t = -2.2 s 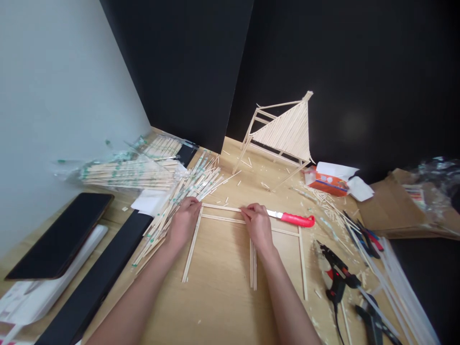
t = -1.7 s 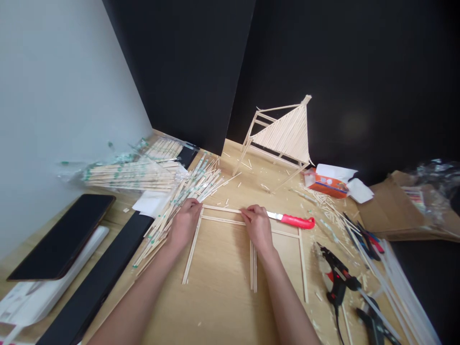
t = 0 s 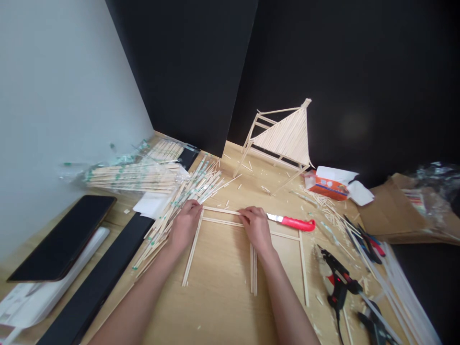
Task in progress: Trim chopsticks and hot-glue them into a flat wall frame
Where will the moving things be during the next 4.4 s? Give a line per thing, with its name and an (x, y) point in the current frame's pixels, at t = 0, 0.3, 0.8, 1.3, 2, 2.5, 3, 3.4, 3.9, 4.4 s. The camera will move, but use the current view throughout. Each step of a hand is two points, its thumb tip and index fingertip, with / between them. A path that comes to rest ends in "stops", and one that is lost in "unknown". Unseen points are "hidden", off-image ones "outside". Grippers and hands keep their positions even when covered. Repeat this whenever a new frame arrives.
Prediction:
chopstick hut model with pitched roof: (280, 142) (280, 142) (280, 142) (280, 142) (280, 142) (280, 142) (277, 144) (290, 152) (280, 158) (287, 161)
right hand: (242, 215)/(237, 212) (243, 215)/(238, 213) (247, 216)/(243, 211) (264, 220)/(259, 218) (258, 221)/(253, 217) (260, 220)/(254, 218) (297, 181)/(289, 176) (280, 193)/(274, 187) (261, 188)/(255, 184) (275, 187)/(268, 177)

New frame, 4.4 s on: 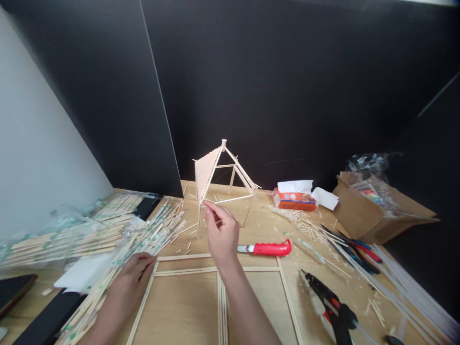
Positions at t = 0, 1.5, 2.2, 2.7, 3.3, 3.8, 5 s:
right hand: (211, 211)/(203, 203) (216, 208)/(210, 201) (254, 201)/(258, 188) stops

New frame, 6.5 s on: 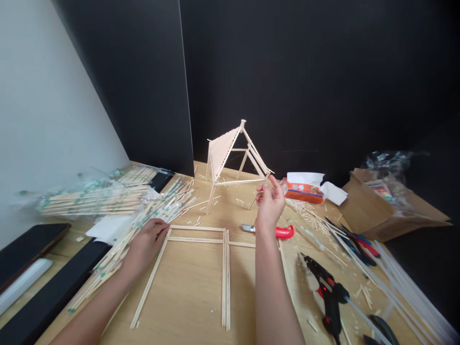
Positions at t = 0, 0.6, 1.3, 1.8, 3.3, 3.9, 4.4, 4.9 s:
right hand: (266, 185)/(271, 176) (268, 186)/(272, 188) (225, 212)/(220, 213) (223, 227)/(219, 230) (203, 231)/(200, 230) stops

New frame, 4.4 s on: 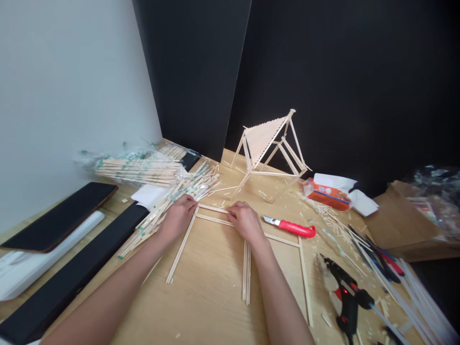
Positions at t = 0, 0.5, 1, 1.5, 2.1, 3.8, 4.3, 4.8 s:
pair of trimmed chopsticks: (214, 209) (214, 209) (214, 209) (214, 209) (214, 208) (234, 205) stops
left hand: (197, 205)/(199, 208) (197, 205)/(200, 208) (197, 205)/(200, 208) (197, 205)/(200, 208) (198, 205)/(201, 208) (198, 216)/(197, 205) stops
right hand: (230, 213)/(225, 212) (230, 213)/(226, 212) (230, 213)/(226, 212) (230, 213)/(225, 212) (231, 213)/(226, 211) (283, 329)/(270, 313) unknown

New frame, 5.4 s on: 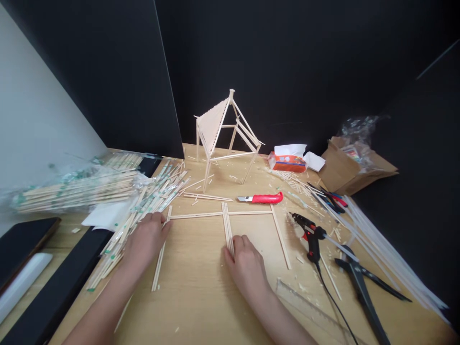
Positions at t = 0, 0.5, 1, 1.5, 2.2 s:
flat chopstick wall frame: (198, 216) (195, 215) (193, 210) (200, 204) (195, 215)
left hand: (168, 221)/(164, 224) (168, 220)/(162, 225) (169, 214)/(165, 220) (187, 198)/(196, 198) (177, 221)/(169, 208)

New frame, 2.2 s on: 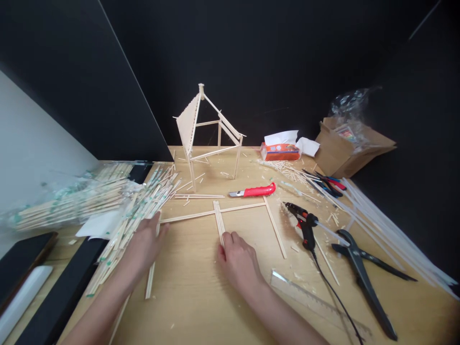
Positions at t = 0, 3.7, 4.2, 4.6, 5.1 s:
pair of trimmed chopsticks: (198, 196) (201, 197) (201, 198) (188, 197) (209, 284)
left hand: (167, 223)/(160, 212) (182, 200)/(186, 199) (184, 201)/(183, 198) (159, 205)/(165, 210) (181, 286)/(192, 273)

